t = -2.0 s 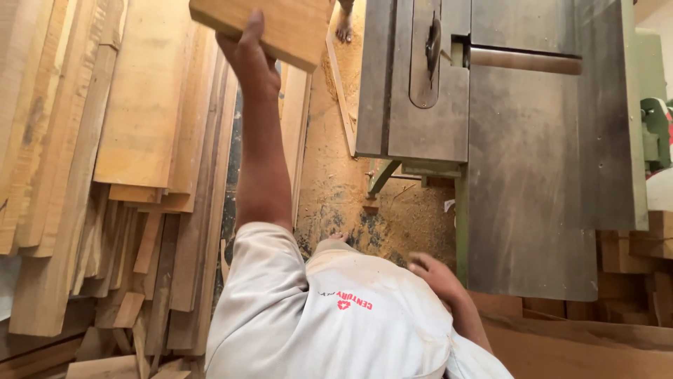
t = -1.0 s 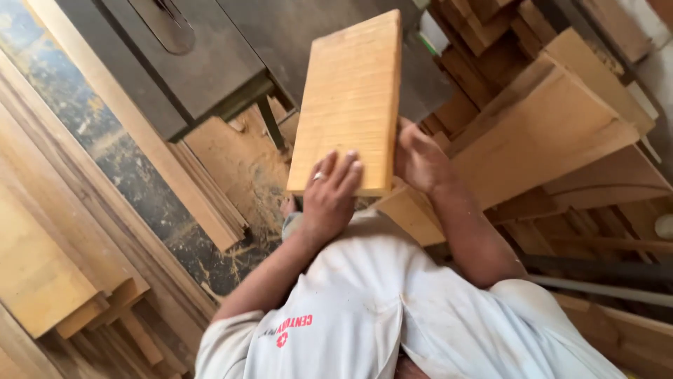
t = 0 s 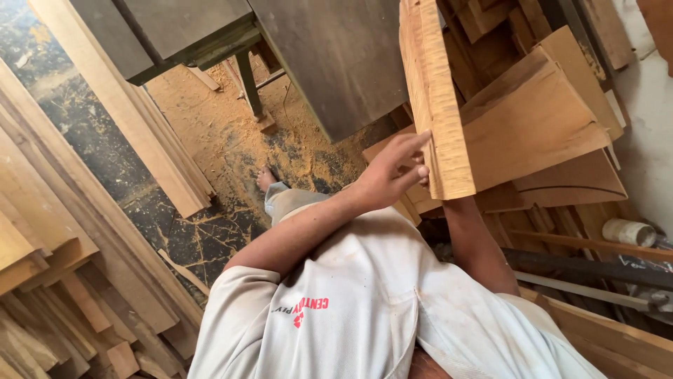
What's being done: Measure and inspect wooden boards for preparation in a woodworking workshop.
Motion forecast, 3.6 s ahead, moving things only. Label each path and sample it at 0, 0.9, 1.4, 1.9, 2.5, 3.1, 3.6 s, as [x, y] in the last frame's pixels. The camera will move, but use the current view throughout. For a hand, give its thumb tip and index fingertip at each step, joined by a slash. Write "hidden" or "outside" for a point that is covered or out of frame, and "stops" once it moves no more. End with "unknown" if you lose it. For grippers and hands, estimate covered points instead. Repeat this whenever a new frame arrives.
short thick wooden board: [434, 97] [328, 107] [356, 103] [438, 91] [445, 102] [419, 100] [430, 69]
left hand: [426, 170]/[430, 133] [303, 130]/[351, 133] [324, 128]/[332, 131] [396, 131]/[389, 120] [403, 132]/[406, 134] [404, 128]/[390, 124] [440, 103]/[419, 93]
right hand: [451, 137]/[427, 138] [352, 216]/[366, 135] [394, 166]/[414, 120] [439, 150]/[409, 157] [438, 160]/[405, 162] [439, 156]/[412, 157] [445, 163]/[476, 120]

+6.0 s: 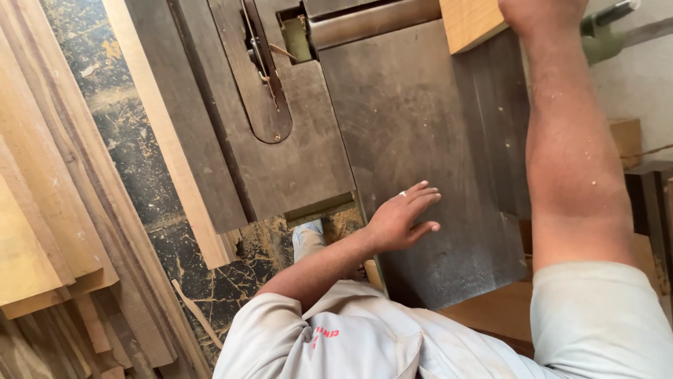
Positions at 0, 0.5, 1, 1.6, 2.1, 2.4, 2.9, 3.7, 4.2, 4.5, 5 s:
short thick wooden board: hidden hidden outside [523, 340] [514, 283] [518, 211] [516, 140] hidden hidden hidden [555, 132]
left hand: [437, 228]/[436, 194] [427, 222]/[429, 192] [421, 232]/[423, 200] [475, 252]/[470, 221] [505, 212]/[476, 168] [504, 147]/[463, 111] [497, 126]/[461, 92] [474, 190]/[464, 145] [435, 207]/[437, 166] [437, 219]/[438, 182] [428, 163]/[441, 139]

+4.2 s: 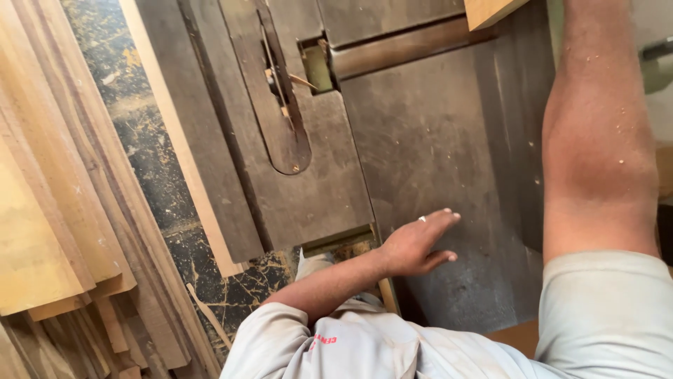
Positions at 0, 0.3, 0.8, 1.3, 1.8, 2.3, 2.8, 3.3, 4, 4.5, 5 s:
short thick wooden board: hidden hidden [578, 248] outside outside outside outside hidden hidden hidden hidden
left hand: [453, 257]/[455, 215] [454, 270]/[456, 231] [446, 224]/[460, 192] outside outside/[386, 376] outside/[189, 374] outside outside outside/[261, 368] outside/[217, 378] [244, 356]/[237, 348]

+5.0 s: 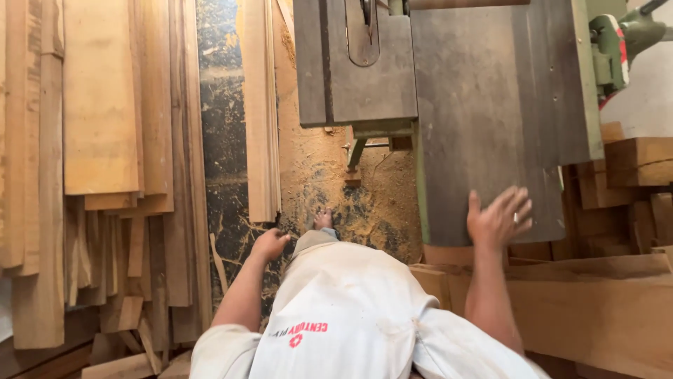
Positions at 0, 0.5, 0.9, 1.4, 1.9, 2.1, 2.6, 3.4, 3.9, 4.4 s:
long wide wooden plank with chalk line: hidden hidden [275, 80] [300, 134] [324, 142] [352, 142] [383, 148] [394, 190] [410, 280] outside
left hand: [290, 235]/[282, 234] [285, 214]/[282, 212] [204, 144]/[207, 146] [258, 198]/[257, 192] [305, 205]/[310, 157] [326, 217]/[342, 186] [354, 215]/[367, 214] [347, 175]/[372, 187] [364, 234]/[390, 241] [514, 264]/[508, 264]
right hand: [474, 192]/[517, 186] [409, 314]/[408, 305] [379, 263]/[385, 251] [342, 220]/[365, 194] [316, 271]/[340, 218] [353, 249]/[379, 223] [366, 247]/[393, 225] [408, 375]/[459, 347] outside outside

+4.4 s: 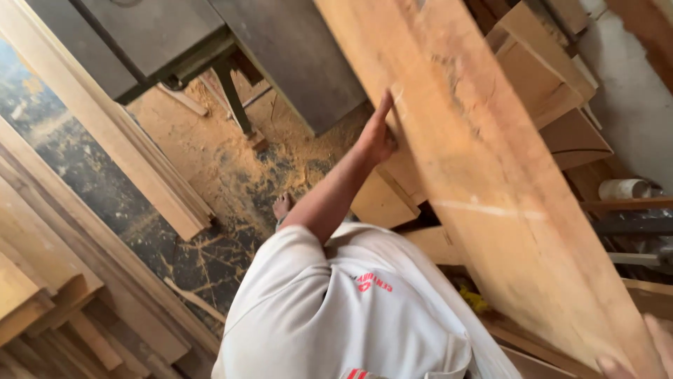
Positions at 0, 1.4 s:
long wide wooden plank with chalk line: [473, 137] [443, 33]
left hand: [381, 92]/[392, 104] outside
right hand: [616, 339]/[652, 306] [539, 147]/[566, 96]

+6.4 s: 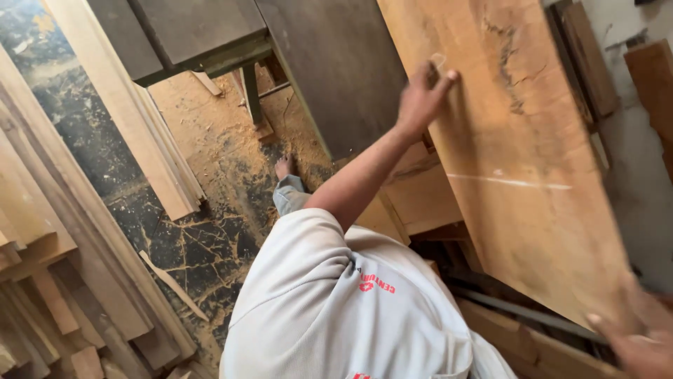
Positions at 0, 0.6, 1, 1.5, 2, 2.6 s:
long wide wooden plank with chalk line: [494, 121] [479, 103] [475, 91] [463, 57] [440, 8] outside
left hand: [451, 72]/[432, 69] [460, 70]/[417, 50] [455, 56]/[412, 40] [438, 12]/[399, 1] outside outside
right hand: [610, 302]/[642, 270] [561, 280]/[593, 229] [553, 263]/[588, 217] [539, 216]/[574, 168] [505, 140]/[538, 81] [470, 40]/outside

